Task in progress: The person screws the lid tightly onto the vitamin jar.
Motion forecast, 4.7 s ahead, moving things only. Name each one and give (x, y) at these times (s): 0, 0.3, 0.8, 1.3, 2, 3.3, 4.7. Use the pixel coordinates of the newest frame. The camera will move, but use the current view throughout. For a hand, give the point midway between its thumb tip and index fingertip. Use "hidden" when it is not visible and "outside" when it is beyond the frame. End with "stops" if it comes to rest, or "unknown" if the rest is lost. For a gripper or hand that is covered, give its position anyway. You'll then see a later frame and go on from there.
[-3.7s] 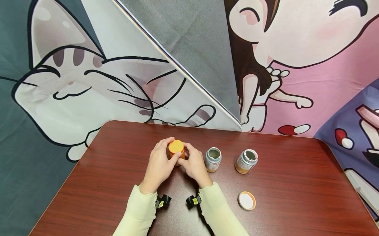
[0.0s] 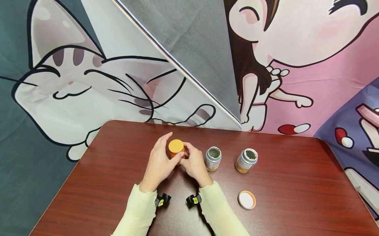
gray jar lid with orange inner rim: hidden hidden hidden hidden (202, 190) (206, 189) (205, 169)
left hand: (177, 143) (177, 143) (177, 144) (177, 145) (177, 144) (210, 186) (211, 170)
right hand: (178, 151) (178, 150) (178, 151) (176, 151) (182, 149) (212, 150) (211, 157)

